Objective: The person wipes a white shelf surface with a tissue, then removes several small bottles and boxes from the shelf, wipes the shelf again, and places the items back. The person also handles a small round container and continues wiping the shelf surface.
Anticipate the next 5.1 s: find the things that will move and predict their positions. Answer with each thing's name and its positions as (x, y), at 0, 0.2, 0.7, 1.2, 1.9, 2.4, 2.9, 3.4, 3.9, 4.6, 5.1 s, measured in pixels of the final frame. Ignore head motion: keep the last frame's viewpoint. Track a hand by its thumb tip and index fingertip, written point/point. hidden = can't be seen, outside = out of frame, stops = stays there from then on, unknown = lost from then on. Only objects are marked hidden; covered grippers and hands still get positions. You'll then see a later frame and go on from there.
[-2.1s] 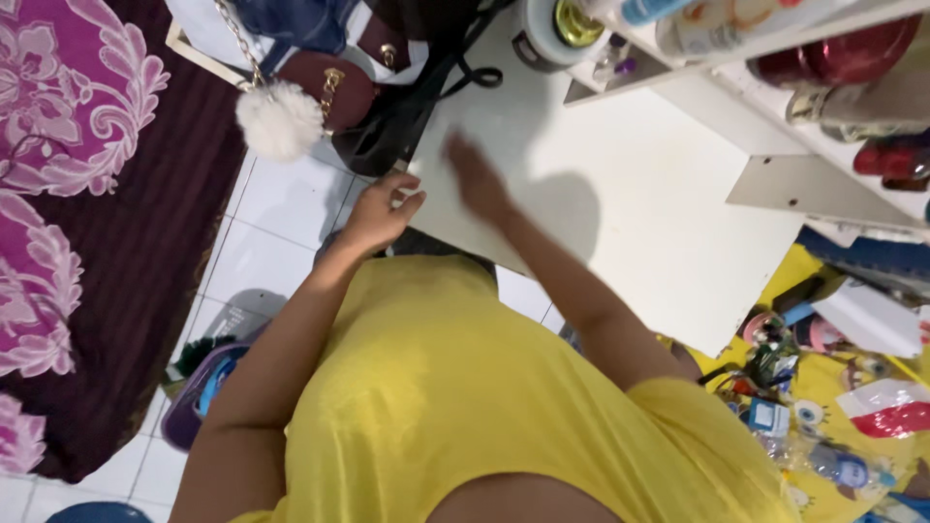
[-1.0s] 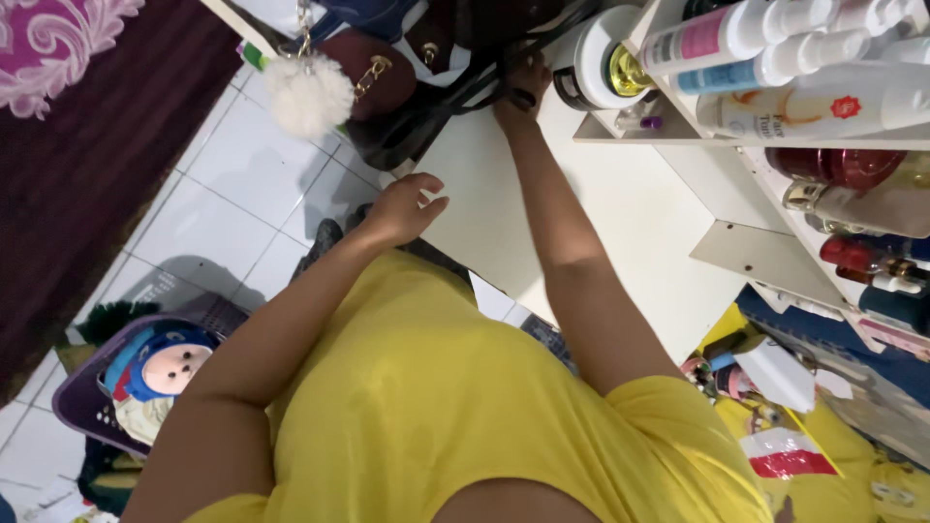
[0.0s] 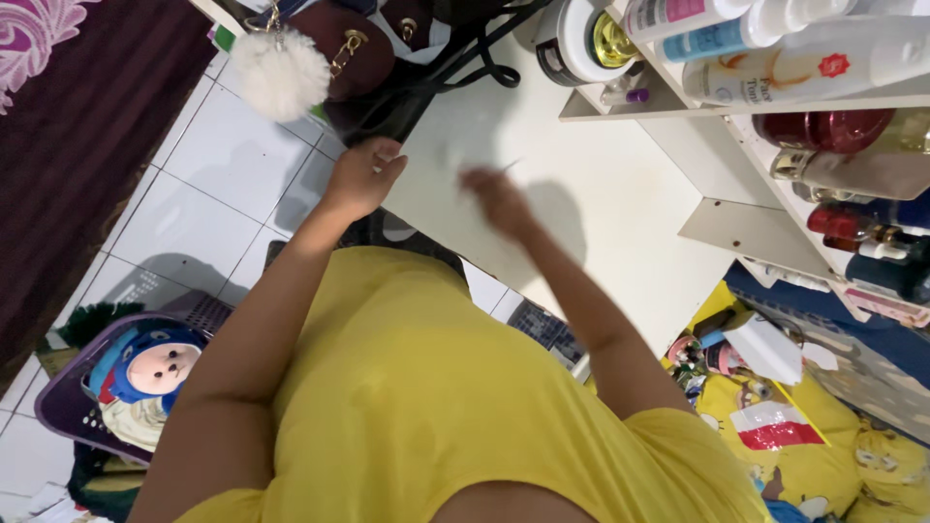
white tissue: (487, 164) (495, 164) (511, 164) (531, 109) (503, 217) (444, 171) (581, 269) (597, 250) (613, 229) (495, 236) (425, 210)
left hand: (403, 160)/(395, 148) (408, 167)/(402, 154) (416, 167)/(411, 153) (424, 172)/(418, 158) (434, 179)/(428, 166) (445, 190)/(442, 179) (461, 195)/(459, 180) (457, 194)/(454, 180) (466, 169)/(463, 156) (427, 174)/(425, 160) (421, 166)/(419, 154)
right hand: (481, 182)/(463, 175) (538, 82)/(533, 64) (472, 157)/(483, 129) (519, 149)/(530, 126) (497, 163)/(511, 140) (406, 213)/(443, 179) (552, 287)/(559, 275) (427, 191)/(471, 166) (570, 215)/(598, 220) (466, 274)/(467, 237) (426, 253)/(420, 207)

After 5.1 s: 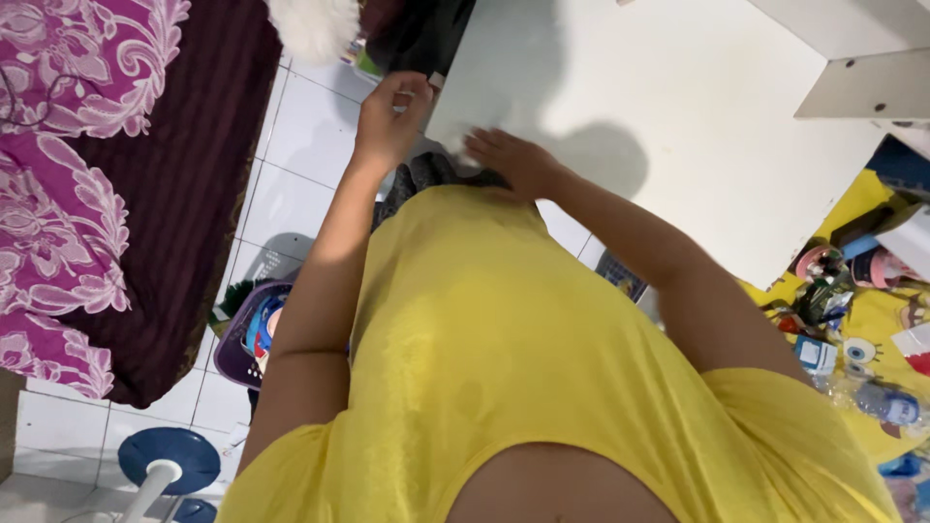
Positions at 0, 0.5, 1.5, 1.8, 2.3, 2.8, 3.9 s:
white tissue: (468, 150) (417, 58) (750, 153) (838, 189) (725, 183) (830, 162) (773, 153)
left hand: (426, 94)/(424, 84) (413, 106)/(411, 94) (522, 132)/(517, 122) (538, 149)/(530, 132) (521, 157)/(522, 100) stops
right hand: (482, 195)/(463, 149) (470, 122)/(454, 82) (539, 158)/(582, 128) (644, 195)/(672, 175) (557, 184)/(570, 168) (630, 161)/(630, 155) (576, 183)/(600, 159)

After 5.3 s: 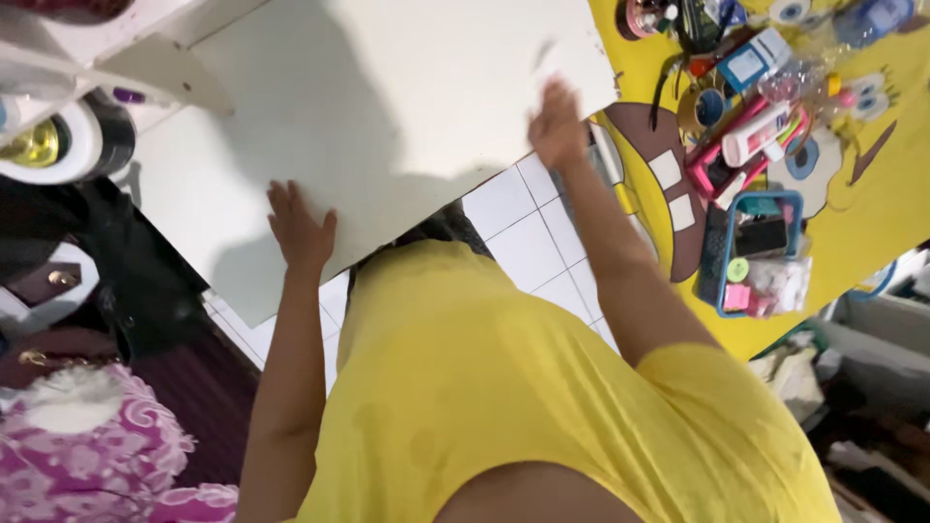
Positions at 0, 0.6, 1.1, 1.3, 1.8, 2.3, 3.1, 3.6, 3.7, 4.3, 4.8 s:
white tissue: (552, 65) (460, 25) outside (424, 43) (424, 43) (424, 43) (424, 43) (402, 42) (406, 34) outside outside
bunch of small cosmetic bottles with silver, pink and red caps: hidden outside outside outside outside outside (334, 153) (335, 132) stops
left hand: (334, 213)/(285, 181) (354, 173)/(331, 149) (379, 141)/(356, 120) (397, 110)/(375, 89) outside outside (367, 158)/(313, 131) (359, 160)/(282, 137) (336, 155)/(267, 140) (268, 190)/(235, 175) (265, 179)/(243, 159)
right hand: (525, 115)/(546, 83) (465, 76)/(459, 40) (403, 49)/(395, 7) (437, 34)/outside outside outside (366, 157)/(342, 116) (425, 74)/(420, 60) (430, 46)/(431, 37) outside outside

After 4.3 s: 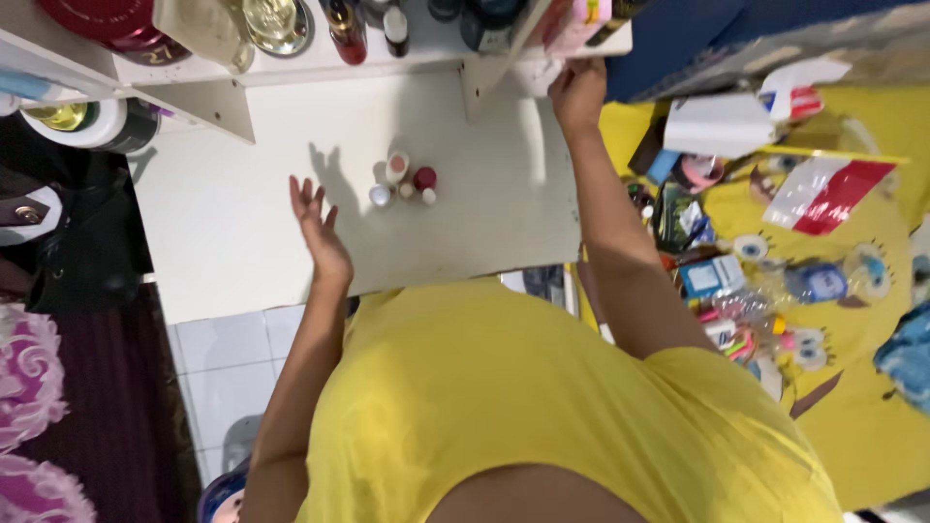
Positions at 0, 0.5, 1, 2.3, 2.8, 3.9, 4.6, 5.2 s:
white tissue: (546, 71) (528, 52) (545, 78) (553, 62) hidden (510, 62) (529, 61) hidden
left hand: (313, 199)/(291, 176) (315, 190)/(305, 166) (332, 184)/(324, 162) (355, 182)/(351, 167) (313, 199)/(308, 186) (304, 172)/(301, 160) (322, 180)/(319, 162) (313, 182)/(307, 156)
right hand: (548, 69)/(543, 49) (534, 80)/(529, 71) (571, 80)/(564, 77) (550, 82)/(555, 65) (536, 62)/(532, 49) (509, 89)/(515, 48) (520, 85)/(524, 46) (494, 94)/(483, 50)

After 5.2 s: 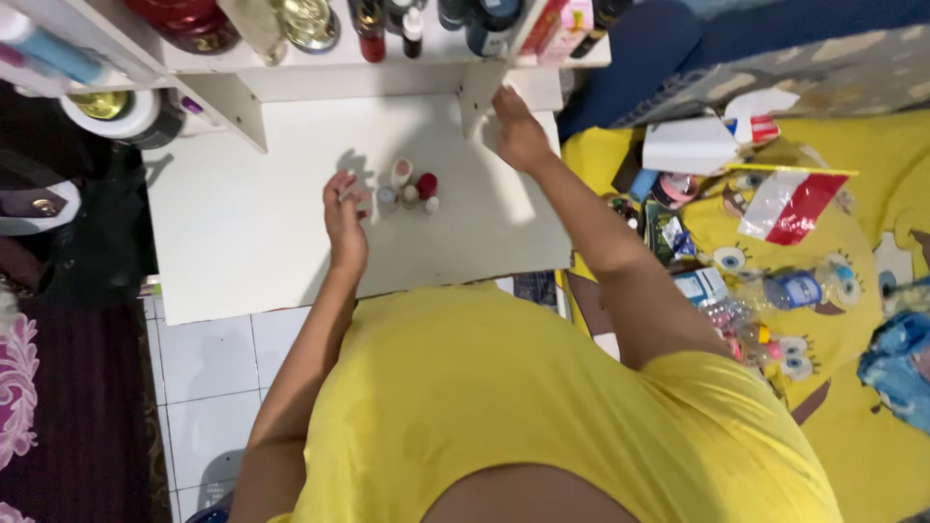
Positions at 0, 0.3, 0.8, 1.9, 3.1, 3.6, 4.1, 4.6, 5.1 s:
pink box, black spray bottle and pale bottle bunch: (581, 28) (581, 28) (581, 28) (581, 28) outside (617, 65) (508, 189) (452, 184) (452, 169)
small red box: (542, 26) (542, 26) (542, 26) (542, 26) outside (526, 34) (535, 101) (405, 214) (417, 197)
left hand: (349, 193)/(341, 170) (321, 208)/(314, 186) (306, 220)/(307, 205) (579, 67)/(537, 6) outside unknown
right hand: (511, 124)/(504, 85) (499, 110)/(489, 82) (507, 72)/(515, 60) (579, 64)/(627, 24) (542, 25)/outside (621, 95)/(619, 65) (500, 190)/(495, 178) (440, 194)/(464, 181) (484, 183)/(480, 165)

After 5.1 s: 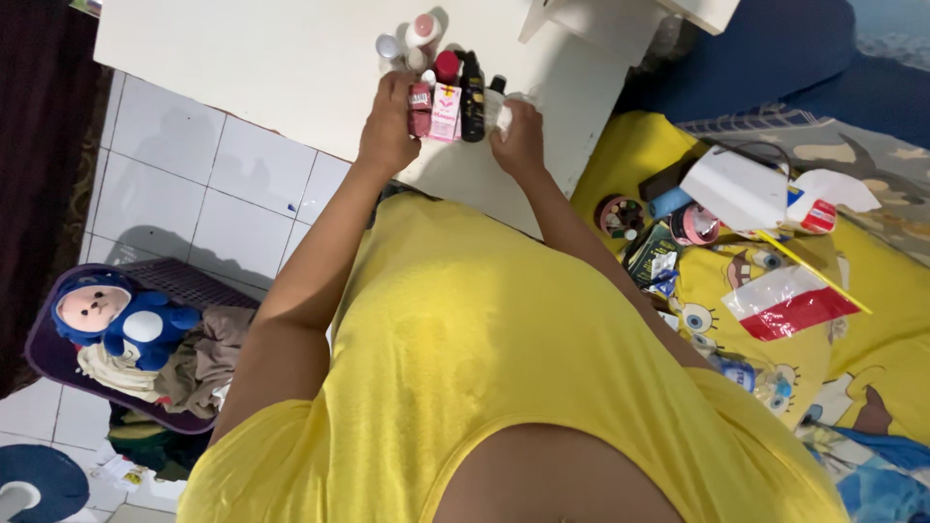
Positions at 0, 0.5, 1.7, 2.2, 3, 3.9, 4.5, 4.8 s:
white tissue: (511, 113) hidden outside outside outside outside outside hidden
left hand: (410, 137)/(413, 75) (435, 136)/(403, 74) (480, 70)/(466, 23) (504, 63)/(494, 13) (521, 41)/outside (486, 50)/(474, 6) (505, 59)/(495, 24) (498, 72)/(490, 38)
right hand: (501, 129)/(508, 107) (608, 21)/outside outside outside outside outside outside outside

